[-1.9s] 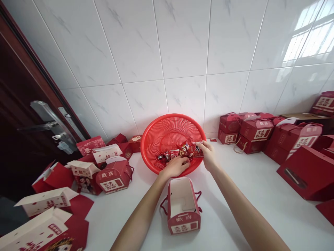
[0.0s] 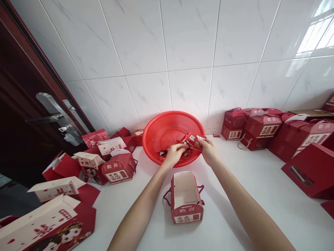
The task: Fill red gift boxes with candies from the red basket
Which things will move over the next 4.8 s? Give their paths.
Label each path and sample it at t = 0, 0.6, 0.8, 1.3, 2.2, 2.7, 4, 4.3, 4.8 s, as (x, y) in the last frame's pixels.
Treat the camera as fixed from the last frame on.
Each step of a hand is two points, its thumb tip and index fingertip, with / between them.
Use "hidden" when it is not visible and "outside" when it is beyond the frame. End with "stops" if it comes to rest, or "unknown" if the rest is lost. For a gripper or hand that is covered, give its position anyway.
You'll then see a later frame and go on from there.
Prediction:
red plastic basket: (174, 138) (177, 137) (179, 137) (177, 137) (172, 148) stops
red gift box with cord handles: (186, 199) (186, 199) (186, 199) (186, 199) (186, 199) (186, 199) (190, 190) (188, 187) (188, 188)
red snack packets: (194, 143) (195, 145) (196, 144) (195, 145) (206, 141) (190, 159) (189, 171) (189, 174) (188, 186)
small red and gold candy: hidden hidden hidden (181, 158) (182, 176) (180, 193) (180, 193) (180, 193) hidden
left hand: (184, 150)/(188, 147) (176, 160)/(181, 148) (175, 162)/(183, 156) (183, 162)/(184, 165) (181, 180)/(189, 177) (178, 180)/(176, 184) (178, 173)/(186, 174) (176, 169)/(184, 174) (174, 169)/(190, 171)
right hand: (196, 137)/(196, 138) (194, 138)/(197, 139) (195, 138)/(197, 140) (194, 139)/(196, 140) (203, 132)/(202, 136) (188, 153)/(188, 155) (185, 170)/(179, 173) (186, 170)/(180, 173) (191, 171)/(191, 177)

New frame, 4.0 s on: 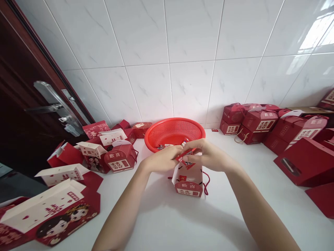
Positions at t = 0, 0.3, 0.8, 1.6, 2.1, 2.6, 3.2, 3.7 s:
red snack packets: (188, 158) (188, 162) (187, 173) hidden hidden hidden hidden hidden
left hand: (178, 161)/(186, 162) (176, 158)/(183, 163) (174, 158)/(189, 160) (192, 178)/(190, 173) (183, 169)/(189, 169) (183, 174)/(180, 177) (184, 176)/(180, 172) (182, 175)/(193, 164)
right hand: (185, 158)/(179, 160) (185, 158)/(180, 161) (190, 160)/(190, 165) (195, 184)/(196, 176) (192, 188)/(195, 178) (192, 179)/(199, 170) (202, 173)/(200, 173) (198, 162)/(198, 155)

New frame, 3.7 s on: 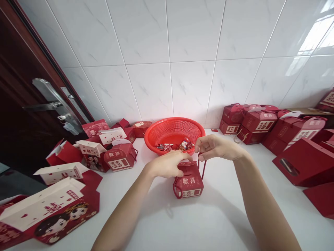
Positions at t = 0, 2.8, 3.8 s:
red gift box with cord handles: (188, 181) (262, 143) (264, 143)
red gift box with cord handles: (120, 156) (120, 156) (123, 165)
left hand: (182, 174)/(193, 163) (187, 149)/(189, 146) (121, 159)/(125, 159)
right hand: (198, 161)/(198, 154) (264, 126)/(262, 127) (186, 139)/(186, 140)

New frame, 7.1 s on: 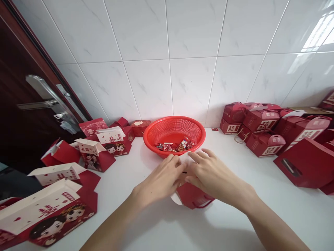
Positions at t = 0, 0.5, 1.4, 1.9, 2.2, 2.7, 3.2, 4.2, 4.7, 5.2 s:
red gift box with cord handles: (192, 188) (192, 184) (189, 186) (189, 185) (189, 182) (197, 189) stops
left hand: (179, 177)/(186, 178) (177, 187)/(190, 175) (203, 202)/(193, 175) (200, 195)/(189, 170) (196, 187)/(188, 173) (182, 144)/(181, 146) (179, 155)/(182, 147) (177, 149)/(176, 144) (182, 147)/(181, 142) (184, 147)/(184, 148)
right hand: (188, 174)/(196, 182) (200, 183)/(203, 188) (204, 190)/(188, 158) (204, 188)/(188, 166) (202, 181)/(190, 164) (192, 134)/(190, 137) unknown

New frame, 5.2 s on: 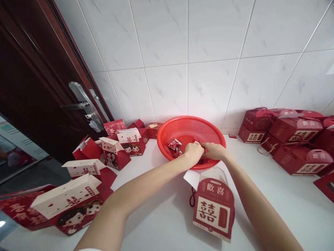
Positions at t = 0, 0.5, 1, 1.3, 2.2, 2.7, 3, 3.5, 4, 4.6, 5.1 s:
handful of dark red wrapped candies: hidden hidden (203, 146) (203, 144) (204, 143) (205, 133) stops
left hand: (198, 153)/(199, 153) (196, 150)/(197, 152) (192, 148)/(192, 148) (191, 148)/(191, 149) (196, 154)/(196, 155) (187, 158)/(190, 158) (192, 158)/(197, 155) (193, 130)/(195, 129) (189, 139)/(191, 142) (181, 140)/(180, 138) (184, 144)/(182, 141)
right hand: (199, 157)/(201, 151) (202, 156)/(202, 151) (205, 148)/(201, 146) (204, 149)/(202, 147) (203, 147)/(201, 145) (206, 137)/(209, 133) (208, 137)/(212, 133) (206, 135)/(211, 134) (202, 136)/(206, 133) stops

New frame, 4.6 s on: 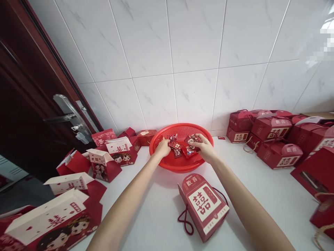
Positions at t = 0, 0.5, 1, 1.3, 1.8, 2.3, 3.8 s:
red gift box with cord handles: (203, 206) (203, 206) (203, 206) (203, 206) (203, 206) (203, 206) (227, 227)
handful of dark red wrapped candies: (194, 140) (195, 138) (194, 139) (194, 140) (198, 136) (192, 140) (218, 128)
left hand: (173, 146)/(171, 144) (175, 149)/(174, 147) (176, 152)/(175, 150) (177, 147)/(176, 146) (182, 142)/(179, 137) (188, 151)/(184, 145) (205, 194)/(199, 178)
right hand: (189, 142)/(194, 138) (190, 142)/(194, 136) (189, 142)/(193, 137) (189, 142)/(193, 138) (192, 138)/(194, 136) (184, 144)/(188, 138) (211, 134)/(213, 123)

